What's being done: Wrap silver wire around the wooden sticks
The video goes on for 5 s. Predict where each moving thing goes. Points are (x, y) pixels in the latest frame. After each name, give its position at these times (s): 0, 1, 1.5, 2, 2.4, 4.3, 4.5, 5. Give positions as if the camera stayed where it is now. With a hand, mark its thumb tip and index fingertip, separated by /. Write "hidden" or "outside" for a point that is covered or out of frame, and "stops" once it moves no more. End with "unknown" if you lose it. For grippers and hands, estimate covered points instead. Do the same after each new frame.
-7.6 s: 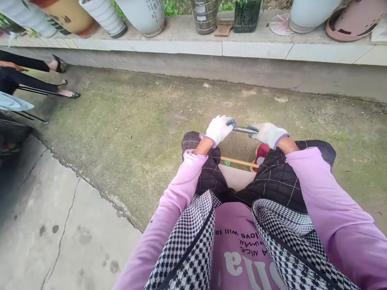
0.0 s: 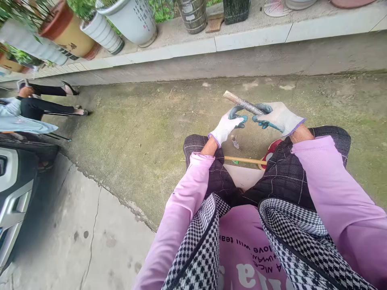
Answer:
thick wooden stick wrapped with silver wire: (249, 107) (241, 114) (240, 115) (242, 117) (242, 116) (244, 126) (249, 105) (252, 125)
thin wooden stick with silver wire: (235, 143) (243, 140) (234, 141) (228, 145) (238, 143) (239, 136) stops
left hand: (246, 118)/(245, 110) (242, 106)/(237, 110) (238, 102)/(236, 106) (242, 106)/(238, 108) (245, 110)/(239, 111) (245, 130)/(244, 132) (250, 130)/(249, 133) unknown
right hand: (247, 120)/(248, 113) (242, 121)/(248, 128) (244, 123)/(248, 131) (244, 120)/(245, 130) (242, 120)/(246, 128) (251, 132)/(252, 127) (251, 118)/(253, 116) (257, 129)/(262, 128)

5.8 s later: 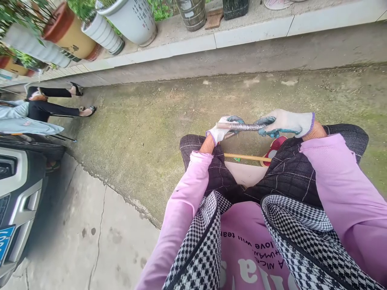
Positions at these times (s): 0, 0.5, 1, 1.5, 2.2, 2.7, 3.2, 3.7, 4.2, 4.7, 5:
thick wooden stick wrapped with silver wire: (245, 127) (261, 84) (251, 88) (248, 89) (258, 76) (243, 112) (257, 119) (236, 92) (246, 107) (247, 121) (248, 110)
thin wooden stick with silver wire: (231, 135) (238, 132) (237, 129) (239, 129) (242, 98) (238, 102) (234, 102) (233, 101) (233, 100) (232, 98) (235, 100)
left hand: (243, 125)/(242, 125) (240, 121)/(245, 120) (231, 116)/(232, 120) (226, 115)/(228, 118) (229, 98)/(231, 102) (224, 112)/(223, 113) (240, 116)/(243, 116) (235, 110)/(240, 111) (232, 114)/(232, 118) (232, 118)/(231, 116) (236, 119)/(236, 119)
right hand: (257, 135)/(255, 130) (262, 103)/(264, 97) (253, 104)/(254, 98) (247, 106)/(251, 99) (255, 95)/(257, 89) (253, 119)/(253, 116) (269, 130)/(267, 126) (237, 102)/(238, 102) (259, 111)/(257, 110) (252, 128)/(253, 124) (252, 121)/(249, 117)

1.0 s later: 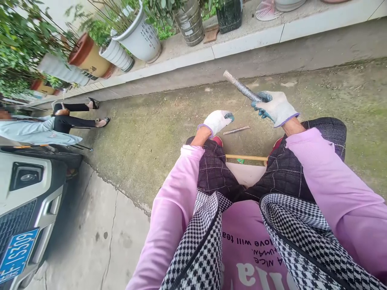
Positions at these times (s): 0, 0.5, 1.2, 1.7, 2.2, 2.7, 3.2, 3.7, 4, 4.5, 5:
thick wooden stick wrapped with silver wire: (247, 92) (243, 93) (252, 81) (242, 114) (253, 121) (233, 96) (244, 109) (245, 123) (245, 112) (247, 114) (247, 124)
thin wooden stick with silver wire: (236, 130) (239, 131) (239, 102) (236, 106) (232, 106) (231, 105) (231, 104) (230, 103) (233, 104) (229, 105) hidden
left hand: (230, 119)/(231, 122) (225, 118)/(227, 121) (226, 103)/(229, 106) (223, 116)/(222, 117) (238, 118)/(241, 118) (234, 113)/(239, 113) (231, 117)/(232, 121) (231, 121)/(231, 119) (235, 121)/(235, 122) (232, 121)/(235, 124) unknown
right hand: (250, 107)/(250, 101) (244, 109)/(247, 102) (251, 98)/(253, 92) (252, 120)/(252, 118) (264, 130)/(264, 126) (234, 106)/(236, 106) (257, 113)/(256, 112) (250, 129)/(252, 126) (249, 122)/(248, 119) (258, 115)/(255, 114) (258, 128)/(253, 127)

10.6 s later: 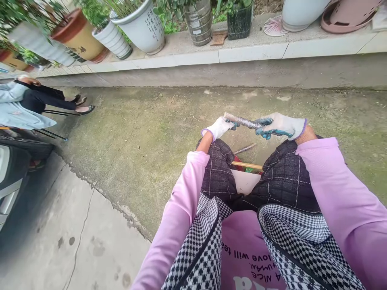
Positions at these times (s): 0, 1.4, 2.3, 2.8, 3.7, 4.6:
thick wooden stick wrapped with silver wire: (249, 123) (248, 130) (248, 132) (246, 133) (251, 124) (244, 112)
thin wooden stick with silver wire: (244, 149) (245, 154) (243, 156) (241, 156) stops
left hand: (235, 127)/(238, 126) (237, 128)/(238, 127) (233, 129)/(234, 130) (238, 127)/(236, 126) (238, 133)/(241, 134) (241, 132)/(247, 133)
right hand: (252, 134)/(248, 128) (253, 140)/(251, 137) (255, 137)/(256, 134) (254, 143)/(252, 138) (260, 129)/(259, 129) (240, 122)/(245, 120)

